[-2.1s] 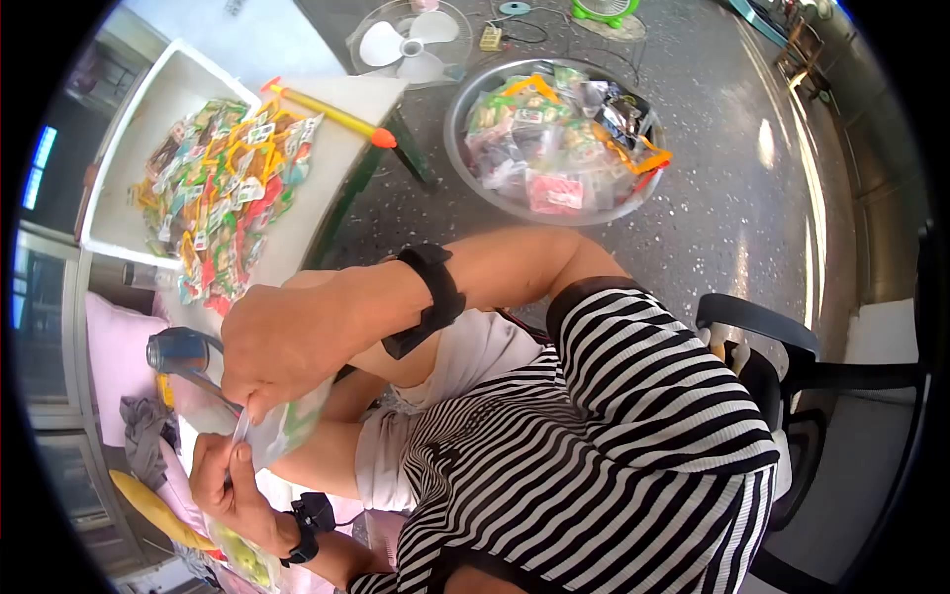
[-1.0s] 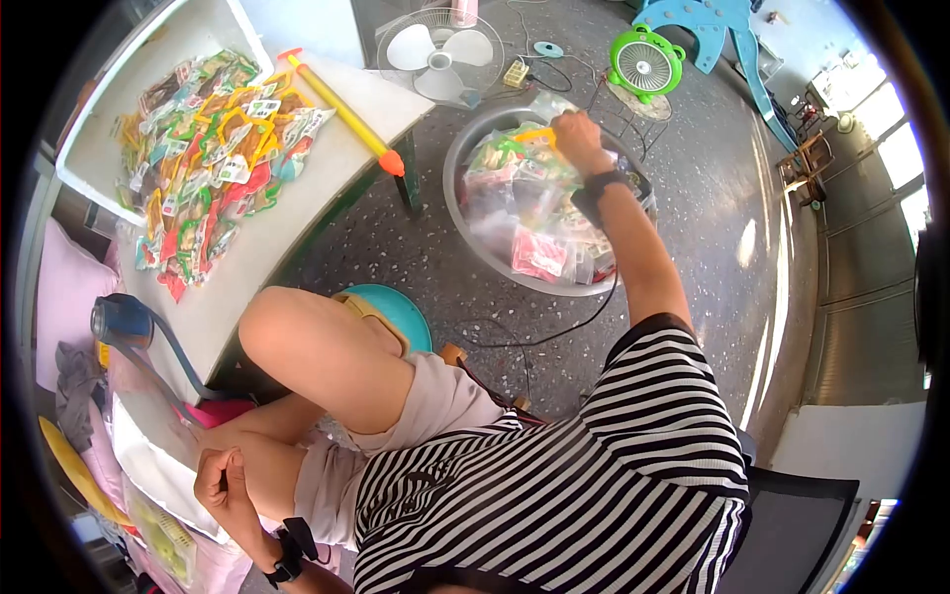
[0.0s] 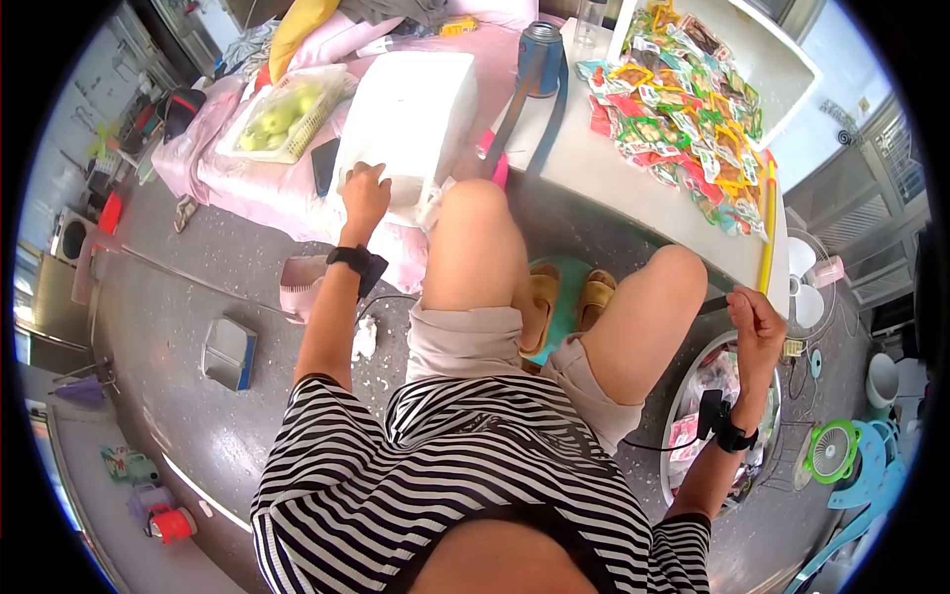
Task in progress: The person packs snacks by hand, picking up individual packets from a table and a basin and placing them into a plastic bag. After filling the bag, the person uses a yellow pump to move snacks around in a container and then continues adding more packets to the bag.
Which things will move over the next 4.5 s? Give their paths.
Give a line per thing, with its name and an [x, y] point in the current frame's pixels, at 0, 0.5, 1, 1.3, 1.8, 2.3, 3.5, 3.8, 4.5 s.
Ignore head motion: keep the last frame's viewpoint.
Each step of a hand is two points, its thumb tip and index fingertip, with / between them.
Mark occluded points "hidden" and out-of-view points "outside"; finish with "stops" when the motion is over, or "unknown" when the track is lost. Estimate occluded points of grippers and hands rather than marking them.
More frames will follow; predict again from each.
clear zip bag: hidden [379, 178] [521, 118] [613, 190] [606, 113] [604, 131] [584, 140] [589, 145] [596, 143]
green-edged snack packet: hidden hidden hidden hidden hidden [662, 132] [669, 170] [645, 195] [606, 148]
left hand: [384, 180]/[385, 169] [381, 160]/[378, 160] [524, 125]/[531, 122] [624, 167]/[633, 169] [626, 147]/[641, 143] [589, 144]/[592, 142] [613, 171]/[607, 174] [615, 171]/[612, 171] [619, 172]/[628, 161]
right hand: [739, 298]/[737, 288] [714, 248]/[714, 243] [637, 167]/[626, 166] [622, 155]/[626, 175] [628, 164]/[626, 169] [617, 160]/[609, 176] [691, 174]/[686, 171] [660, 195]/[657, 193] [634, 172]/[627, 170]

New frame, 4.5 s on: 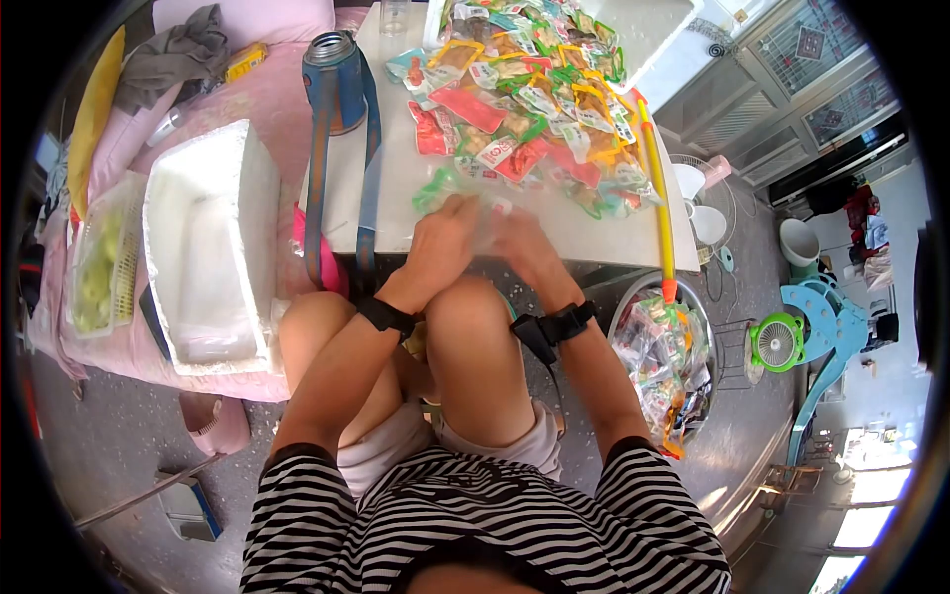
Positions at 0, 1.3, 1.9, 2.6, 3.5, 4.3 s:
clear zip bag: [430, 190] [400, 181] [403, 182] [407, 186] [396, 188] [384, 190]
green-edged snack packet: [445, 193] [391, 180] [396, 181] [400, 184] [391, 186] [368, 175]
green-edged snack packet: hidden hidden [567, 132] [573, 232] [511, 249] [388, 202]
left hand: [471, 220]/[480, 202] [447, 225]/[442, 225] [447, 226]/[441, 225] [445, 226]/[443, 220] [438, 229]/[433, 232] [431, 229]/[430, 224]
right hand: [492, 212]/[480, 207] [548, 136]/[548, 152] [584, 139]/[583, 140] [557, 259]/[549, 263] [528, 243]/[523, 237] [445, 214]/[446, 227]

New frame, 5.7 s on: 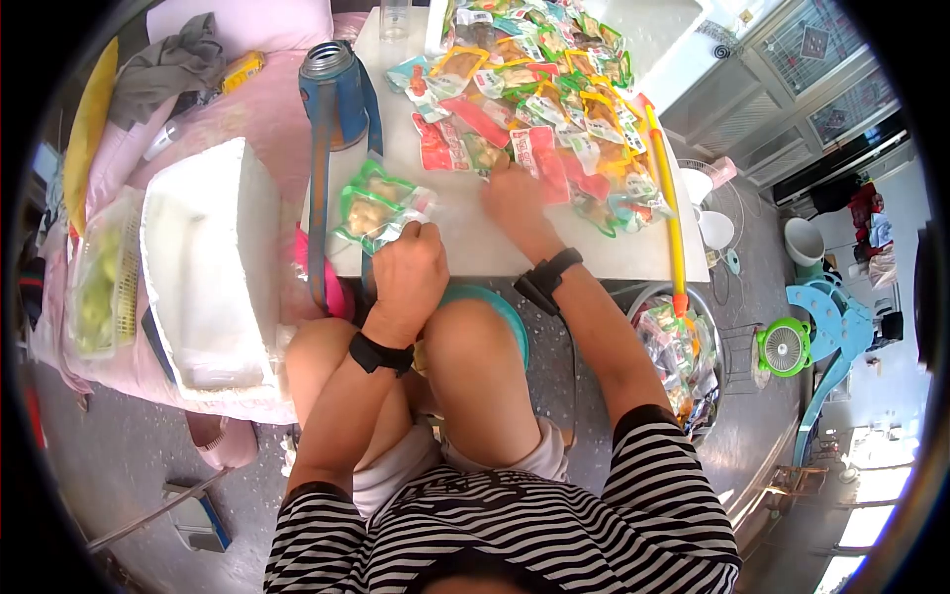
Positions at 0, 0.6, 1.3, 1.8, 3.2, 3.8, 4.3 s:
clear zip bag: [386, 206] [384, 210] [385, 202] [377, 200] [539, 295] [649, 487] [719, 420]
green-edged snack packet: [485, 154] [498, 254] [380, 204] [372, 201] [538, 306] [648, 491] [718, 426]
left hand: [431, 243]/[429, 242] [429, 233]/[429, 233] [432, 241]/[431, 238] [428, 236]/[429, 224] [502, 263]/[504, 252] [653, 462]/[656, 449] [593, 423]/[605, 402]
right hand: [482, 184]/[501, 168] [541, 272]/[521, 260] [430, 235]/[426, 228] [426, 210]/[419, 214] [598, 247]/[586, 226] [674, 474]/[680, 449] [746, 402]/[738, 404]

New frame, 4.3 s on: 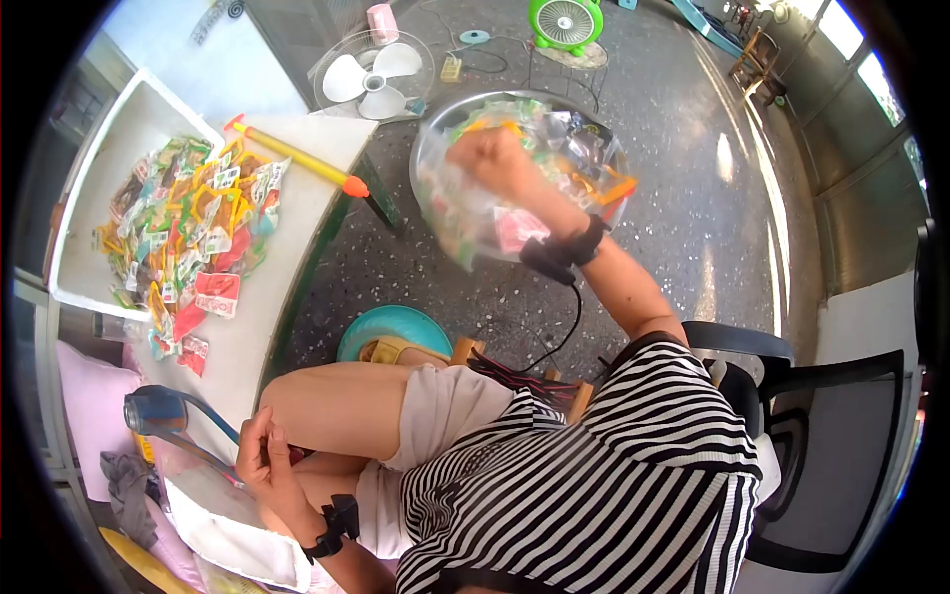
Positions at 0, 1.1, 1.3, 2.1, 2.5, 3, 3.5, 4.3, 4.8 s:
clear zip bag: hidden hidden [283, 551] [261, 554] [179, 460] [196, 397] [206, 375] [219, 377] [210, 382]
left hand: [277, 429]/[269, 410] [256, 554]/[249, 557] [266, 545]/[265, 547] [251, 561]/[257, 565] [201, 466]/[208, 474] [228, 398]/[222, 397] [230, 375]/[229, 384] [236, 386]/[230, 381] [231, 391]/[227, 386]
right hand: [452, 156]/[455, 167] [413, 257]/[413, 259] [406, 269]/[407, 271] [361, 304]/[364, 304] [214, 444]/[226, 442] [211, 362]/[224, 364] [210, 362]/[231, 360] [226, 347]/[237, 341] [210, 317]/[215, 294]

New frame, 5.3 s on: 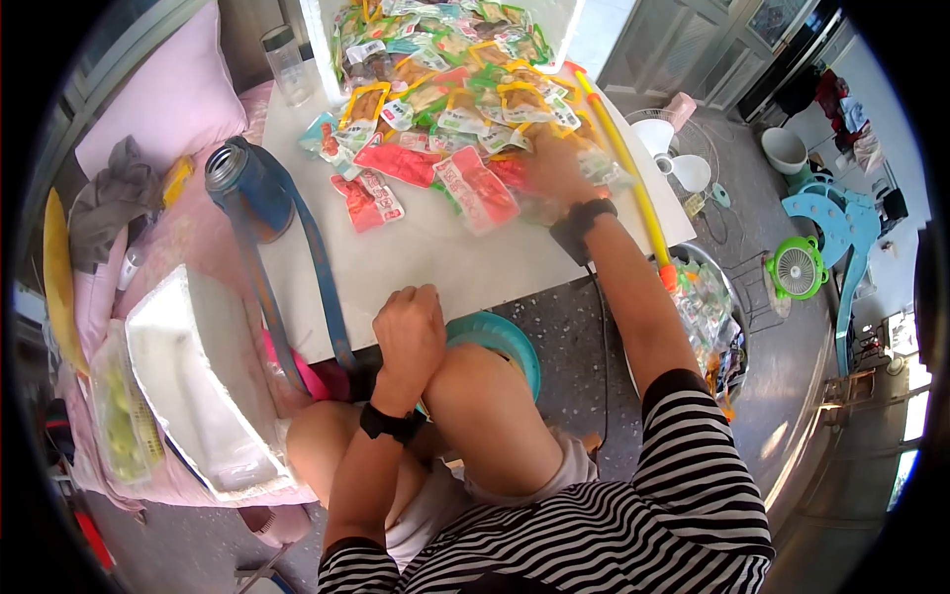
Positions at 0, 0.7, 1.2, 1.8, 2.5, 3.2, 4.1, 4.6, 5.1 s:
clear zip bag: [398, 267] [395, 284] [391, 284] [386, 266] [386, 259] [385, 270] [376, 279] [379, 282] [374, 274]
yellow-edged snack packet: [546, 144] [494, 310] [436, 304] [373, 273] [371, 259] [373, 281] [350, 279] [366, 273] [362, 255]
yellow-edged snack packet: hidden hidden hidden [542, 153] [521, 106] [517, 306] [362, 310] [356, 306] [348, 287]
left hand: [432, 300]/[428, 304] [436, 304]/[436, 300] [439, 305]/[441, 292] [437, 310]/[433, 304] [435, 320]/[436, 315] [435, 302]/[429, 308] [433, 312]/[433, 299] [428, 305]/[428, 293] [433, 313]/[431, 292]
right hand: [519, 154]/[537, 140] [524, 294]/[507, 287] [481, 296]/[474, 298] [471, 293]/[460, 286] [511, 124]/[516, 107] [575, 283]/[554, 273] [444, 299]/[443, 303] [490, 274]/[480, 278] [561, 130]/[580, 120]

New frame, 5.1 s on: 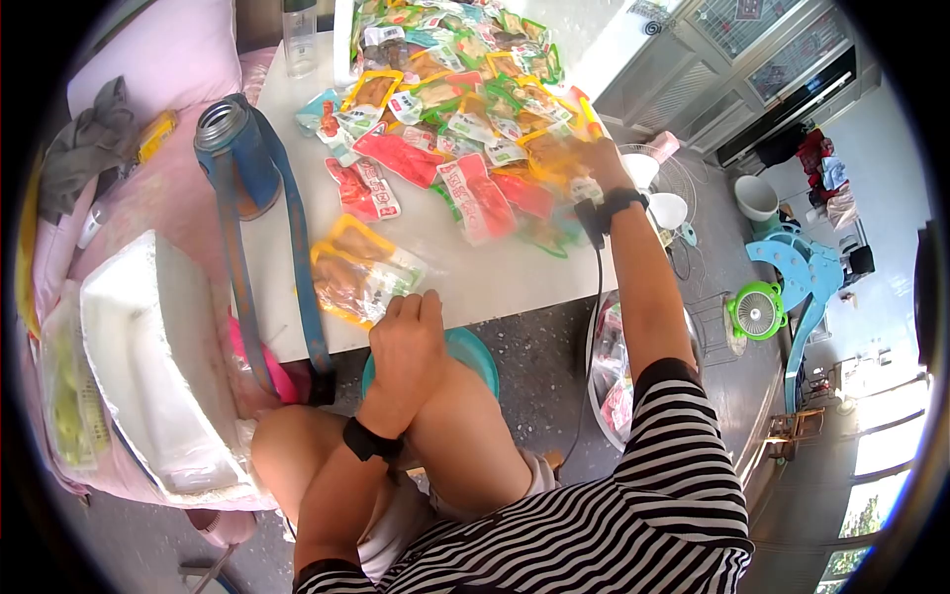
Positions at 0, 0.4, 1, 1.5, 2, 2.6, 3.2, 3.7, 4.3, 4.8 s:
clear zip bag: [371, 273] [375, 274] [370, 285] [356, 286] [352, 277] [371, 283] [612, 516] [648, 577] [715, 393] hidden
yellow-edged snack packet: [371, 252] [373, 256] [374, 266] [352, 259] [349, 255] hidden hidden hidden hidden hidden
yellow-edged snack packet: [355, 287] [357, 292] [352, 318] [326, 314] [319, 322] hidden hidden hidden hidden hidden
yellow-edged snack packet: [555, 151] [550, 157] [495, 328] [389, 305] [345, 284] [361, 291] [623, 536] [660, 580] [722, 407] hidden
left hand: [429, 323]/[431, 301] [427, 315]/[430, 298] [424, 313]/[422, 305] [428, 321]/[421, 317] [420, 323]/[424, 307] [430, 328]/[411, 289] [584, 509]/[589, 511] [627, 586]/[639, 582] [599, 508]/[608, 504] [364, 508]/[364, 508]
right hand: [563, 153]/[581, 146] [572, 150]/[574, 140] [534, 313]/[518, 297] [458, 310]/[459, 316] [430, 298]/[426, 289] [443, 237]/[433, 218] [674, 484]/[674, 429] [667, 578]/[666, 562] [740, 379]/[737, 376] [654, 377]/[652, 374]

